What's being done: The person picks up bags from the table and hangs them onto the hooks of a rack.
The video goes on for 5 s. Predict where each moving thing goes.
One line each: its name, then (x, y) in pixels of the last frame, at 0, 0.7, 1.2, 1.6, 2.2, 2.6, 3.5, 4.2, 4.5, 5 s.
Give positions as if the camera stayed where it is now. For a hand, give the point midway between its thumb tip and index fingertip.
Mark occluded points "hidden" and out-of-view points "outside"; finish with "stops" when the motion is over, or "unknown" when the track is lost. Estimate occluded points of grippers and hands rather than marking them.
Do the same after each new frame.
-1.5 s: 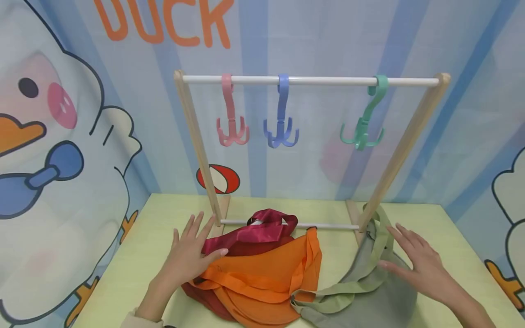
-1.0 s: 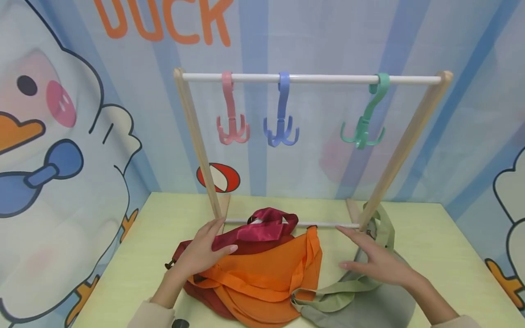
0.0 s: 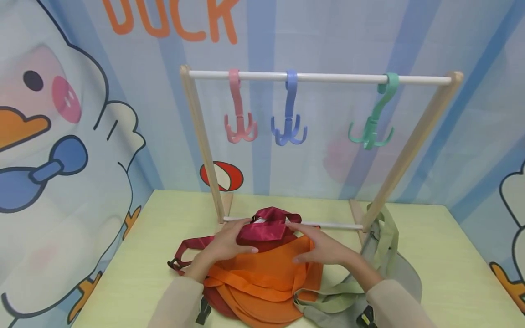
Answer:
left hand: (254, 228) (256, 226) (253, 232) (250, 238) (251, 234) (251, 229) (246, 219) (238, 210) (234, 204) (235, 202)
right hand: (286, 234) (277, 228) (278, 232) (280, 236) (279, 231) (281, 226) (280, 226) (275, 210) stops

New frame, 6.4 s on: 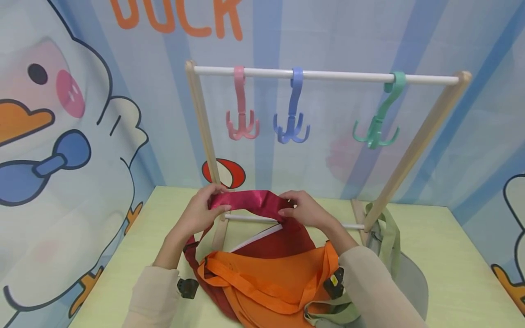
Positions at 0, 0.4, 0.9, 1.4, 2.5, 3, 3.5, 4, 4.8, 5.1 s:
dark red waist bag: (266, 248) (265, 247) (265, 247) (265, 246) (264, 244) (262, 245) (262, 245) (260, 244) stops
left hand: (232, 197) (234, 198) (229, 193) (223, 187) (224, 172) (219, 174) (212, 170) (215, 167) (216, 151) (217, 147)
right hand: (275, 204) (271, 207) (268, 204) (269, 187) (264, 172) (265, 171) (270, 169) (267, 167) (267, 157) (269, 152)

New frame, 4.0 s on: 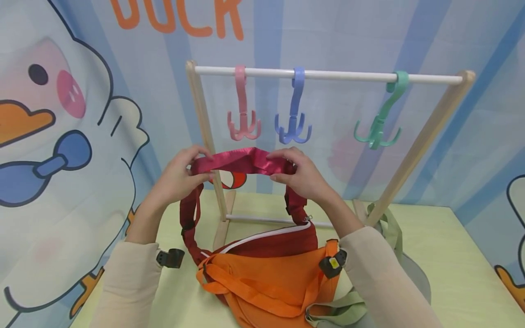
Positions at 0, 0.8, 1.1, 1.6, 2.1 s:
dark red waist bag: (262, 245) (259, 244) (258, 243) (251, 238) (251, 225)
left hand: (216, 167) (217, 151) (218, 147) (219, 136) (222, 118)
right hand: (268, 167) (268, 157) (270, 153) (272, 140) (277, 127)

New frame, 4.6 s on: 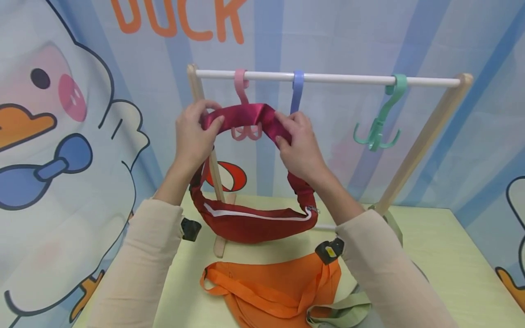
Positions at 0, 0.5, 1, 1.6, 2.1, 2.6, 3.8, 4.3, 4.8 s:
left hand: (224, 116) (223, 123) (224, 114) (225, 110) (228, 112) (225, 125) (224, 143) (229, 165) (258, 225)
right hand: (274, 128) (272, 134) (272, 135) (272, 133) (273, 134) (272, 139) (287, 161) (302, 183) (308, 223)

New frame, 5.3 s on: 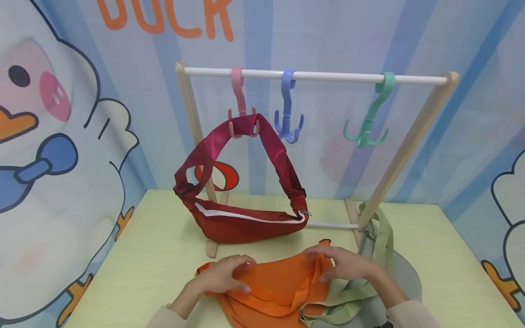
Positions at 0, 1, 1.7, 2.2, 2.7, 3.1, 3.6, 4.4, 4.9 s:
orange shoulder bag: (272, 292) (272, 292) (272, 291) (272, 291) (272, 292) (272, 294) (273, 294) (277, 290) (283, 287)
left hand: (254, 267) (248, 284) (248, 282) (248, 279) (246, 277) (243, 272) (241, 262) (241, 239) (247, 224)
right hand: (306, 257) (305, 273) (307, 272) (309, 270) (309, 270) (308, 270) (308, 268) (312, 242) (315, 226)

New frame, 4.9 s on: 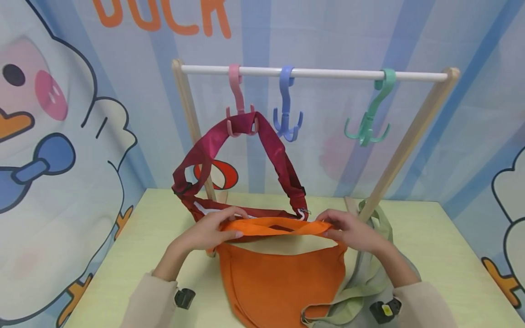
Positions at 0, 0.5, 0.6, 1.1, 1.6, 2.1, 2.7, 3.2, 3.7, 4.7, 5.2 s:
orange shoulder bag: (282, 286) (283, 285) (283, 285) (285, 285) (286, 284) (286, 272) (286, 252) (287, 245) (287, 242) (287, 235) (287, 235)
left hand: (246, 222) (248, 214) (248, 212) (245, 207) (245, 202) (253, 192) (257, 174) (260, 161) (258, 136) (259, 116) (261, 121)
right hand: (314, 224) (314, 214) (314, 212) (314, 203) (317, 196) (319, 189) (324, 168) (324, 151) (321, 138) (313, 130) (317, 133)

